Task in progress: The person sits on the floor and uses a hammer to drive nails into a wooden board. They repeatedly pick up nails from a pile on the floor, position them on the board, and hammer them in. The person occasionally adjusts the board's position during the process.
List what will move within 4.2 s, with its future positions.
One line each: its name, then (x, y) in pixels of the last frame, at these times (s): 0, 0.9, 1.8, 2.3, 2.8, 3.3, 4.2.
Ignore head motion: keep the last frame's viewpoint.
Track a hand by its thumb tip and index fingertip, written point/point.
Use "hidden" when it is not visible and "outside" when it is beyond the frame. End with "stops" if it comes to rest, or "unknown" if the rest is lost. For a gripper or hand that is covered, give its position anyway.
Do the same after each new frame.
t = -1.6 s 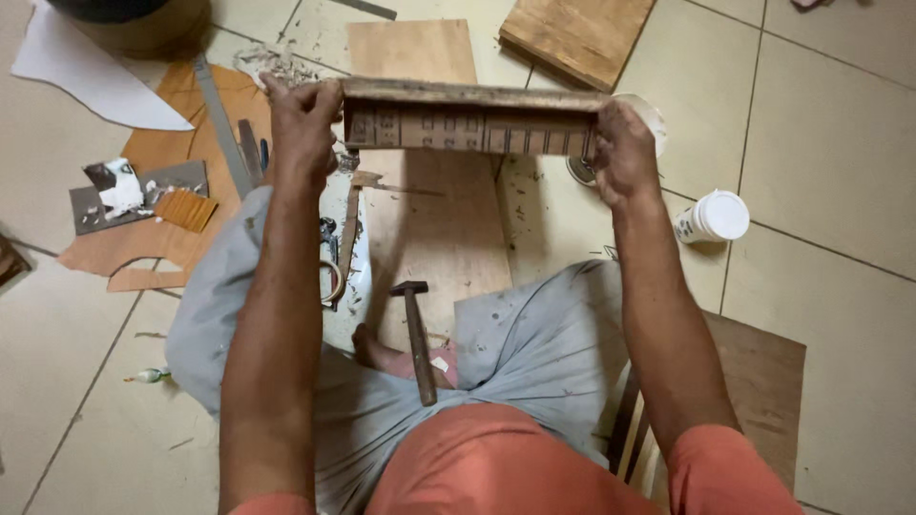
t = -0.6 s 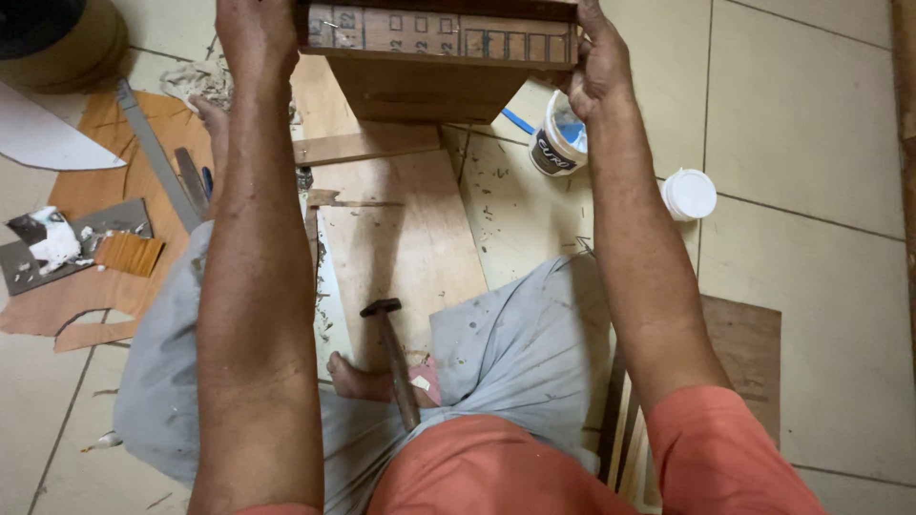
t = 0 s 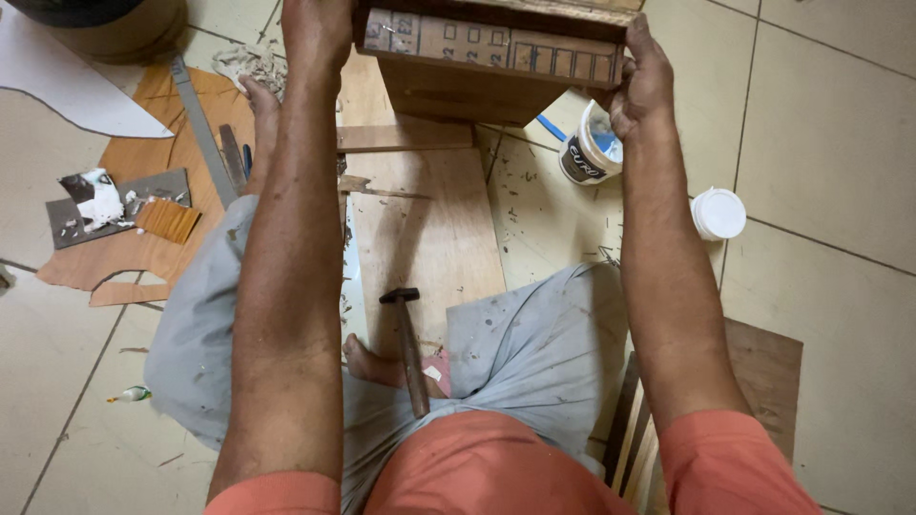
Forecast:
thick plywood board: (487, 50) (468, 164) (439, 212) (432, 221) (428, 213) (412, 202) (408, 178)
left hand: outside/(345, 3) (351, 168)/(355, 164) (347, 242)/(341, 251) (338, 243)/(329, 242) (387, 325)/(374, 305) (358, 332)/(346, 309) (376, 286)/(362, 258)
right hand: (645, 18)/(616, 17) (594, 197)/(591, 175) (486, 344)/(503, 301) (477, 356)/(494, 310) (454, 357)/(460, 314) (414, 361)/(413, 309) (423, 246)/(413, 235)

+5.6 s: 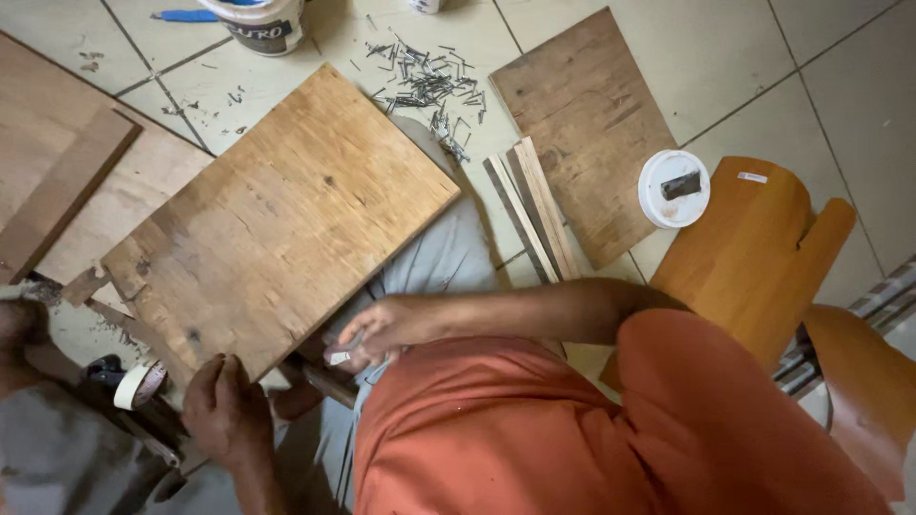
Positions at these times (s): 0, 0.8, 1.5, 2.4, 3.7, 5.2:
thick plywood board: (279, 222) (298, 210) (307, 204) (80, 113) (54, 113) (119, 181)
flat brown wooden strip: (64, 193) (64, 193) (64, 193) (26, 214) (120, 242) hidden
left hand: (235, 366)/(232, 365) (217, 342)/(196, 322) (263, 316)/(256, 305) outside (104, 253)/(82, 244) (155, 323)/(163, 321)
right hand: (362, 348)/(348, 334) (389, 101)/(402, 78) (430, 165)/(424, 164) (218, 120)/(212, 110) (190, 107)/(186, 105) (299, 193)/(303, 187)

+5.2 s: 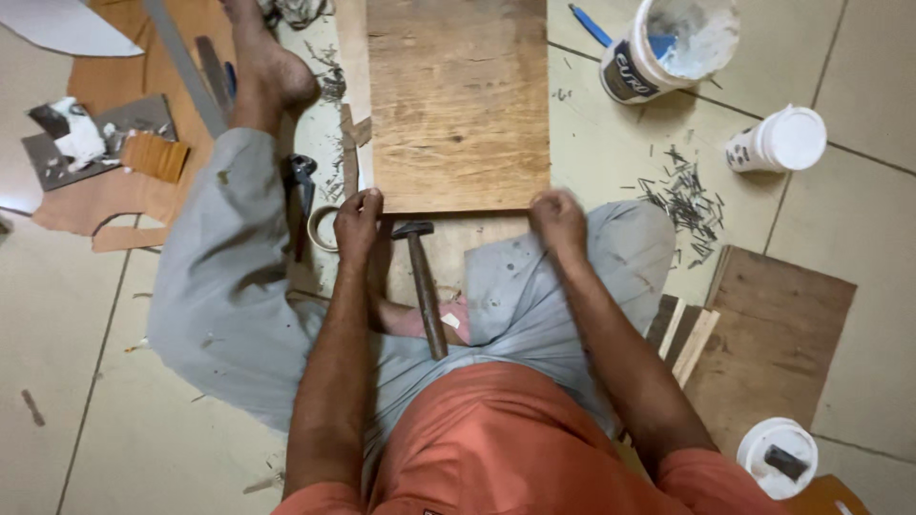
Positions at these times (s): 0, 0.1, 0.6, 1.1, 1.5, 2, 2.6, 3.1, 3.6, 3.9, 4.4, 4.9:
thick plywood board: (458, 89) (458, 87) (458, 87) (453, 85) (450, 83) (449, 90) (449, 94) (449, 95) (450, 96) stops
left hand: (376, 185)/(371, 186) (381, 182)/(369, 180) (380, 183)/(371, 177) (365, 176)/(361, 171) stops
right hand: (539, 201)/(540, 197) (550, 173)/(567, 158) (533, 185)/(534, 166) (528, 200)/(532, 177) (522, 194)/(527, 176) (522, 200)/(527, 184) stops

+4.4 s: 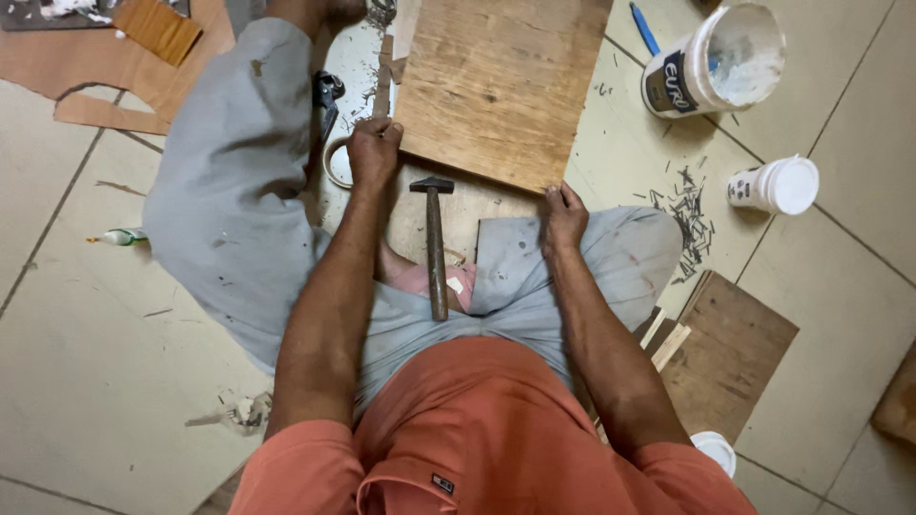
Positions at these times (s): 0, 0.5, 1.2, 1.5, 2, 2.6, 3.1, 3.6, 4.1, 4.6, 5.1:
thick plywood board: (501, 64) (506, 63) (507, 50) (493, 38) (477, 19) (477, 10) (497, 55) (508, 60) stops
left hand: (403, 115)/(393, 110) (407, 115)/(394, 106) (385, 119)/(397, 118) (409, 123)/(398, 109) (418, 127)/(398, 112) (422, 129)/(408, 115) (421, 129)/(416, 124) (413, 129)/(402, 115) (412, 133)/(408, 123) (408, 137)/(399, 124) (395, 129)/(383, 119)
right hand: (549, 179)/(557, 170) (548, 177)/(556, 170) (537, 167)/(567, 136) (437, 112)/(433, 83) (370, 134)/(384, 116) (369, 129)/(397, 119) (589, 143)/(592, 146) (568, 180)/(546, 173) (576, 197)/(545, 176) (576, 208)/(542, 182) (545, 182)/(552, 168)

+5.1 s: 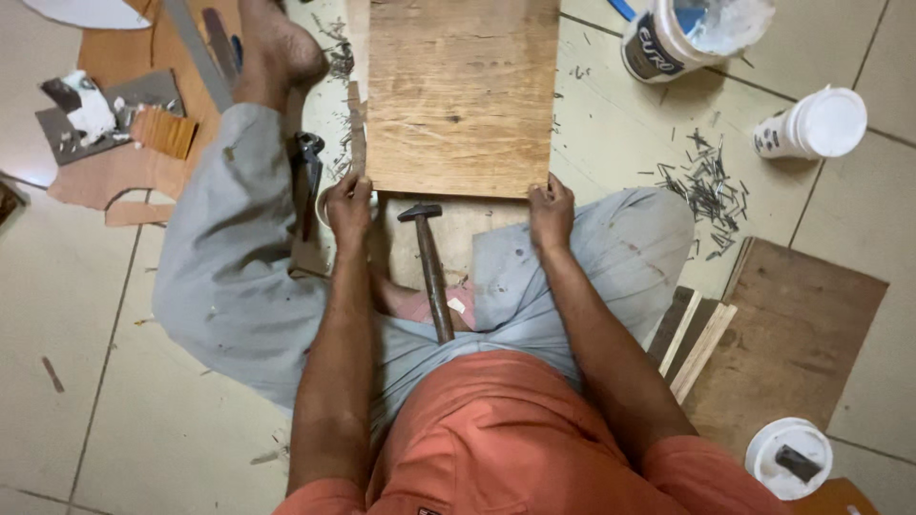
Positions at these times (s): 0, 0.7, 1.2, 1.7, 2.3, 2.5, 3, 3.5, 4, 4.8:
thick plywood board: (462, 74) (466, 72) (466, 72) (466, 74) (466, 65) (464, 68) (460, 78) (457, 78) (451, 61) (450, 48)
left hand: (369, 167)/(359, 159) (373, 162)/(368, 158) (373, 162)/(365, 157) (374, 162)/(367, 157) (375, 167)/(378, 167) (382, 170)/(380, 165) (377, 178)/(373, 168) (375, 177)/(376, 169) (380, 181)/(381, 169) (348, 190)/(359, 189)
right hand: (532, 181)/(539, 164) (540, 176)/(547, 165) (539, 177)/(545, 170) (541, 176)/(543, 171) (545, 175)/(546, 167) (566, 175)/(542, 169) (577, 205)/(541, 187) (565, 207)/(524, 184) (565, 208)/(522, 186) (696, 234)/(697, 230)

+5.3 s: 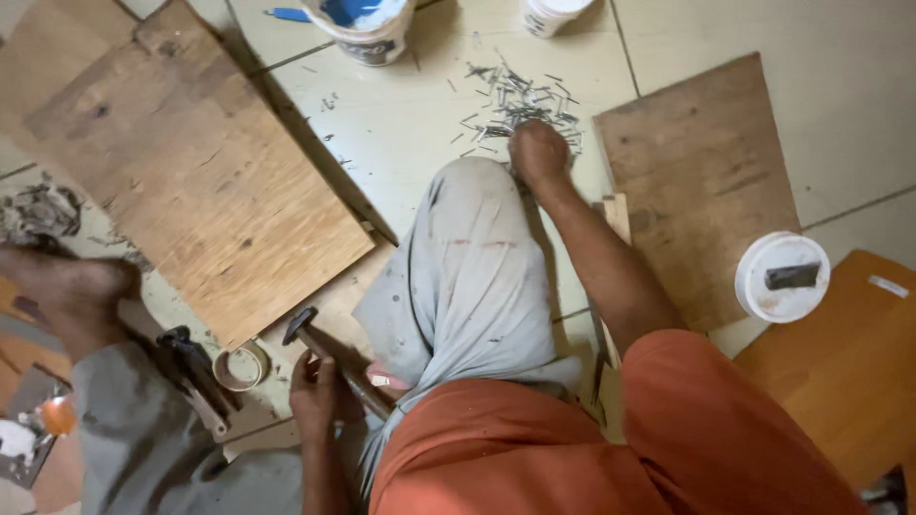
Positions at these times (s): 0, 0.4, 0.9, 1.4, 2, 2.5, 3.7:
wooden-handled hammer: (338, 365) (338, 365) (337, 368) (339, 366) (337, 363) (332, 380) (335, 384)
pile of nails: (518, 109) (521, 108) (515, 115) (506, 128) (515, 131) stops
single small nail: hidden hidden hidden hidden (536, 109) (364, 197) (345, 217)
left hand: (328, 362)/(309, 351) (333, 358)/(313, 353) (329, 360)/(320, 354) (329, 360)/(326, 357) (334, 352)/(325, 346) (331, 365)/(330, 357) (338, 367)/(336, 364)
right hand: (516, 135)/(520, 139) (516, 153)/(519, 155) (507, 180)/(493, 158) (523, 117)/(531, 106) (546, 120)/(549, 94) (364, 205)/(360, 191) (344, 224)/(341, 215)

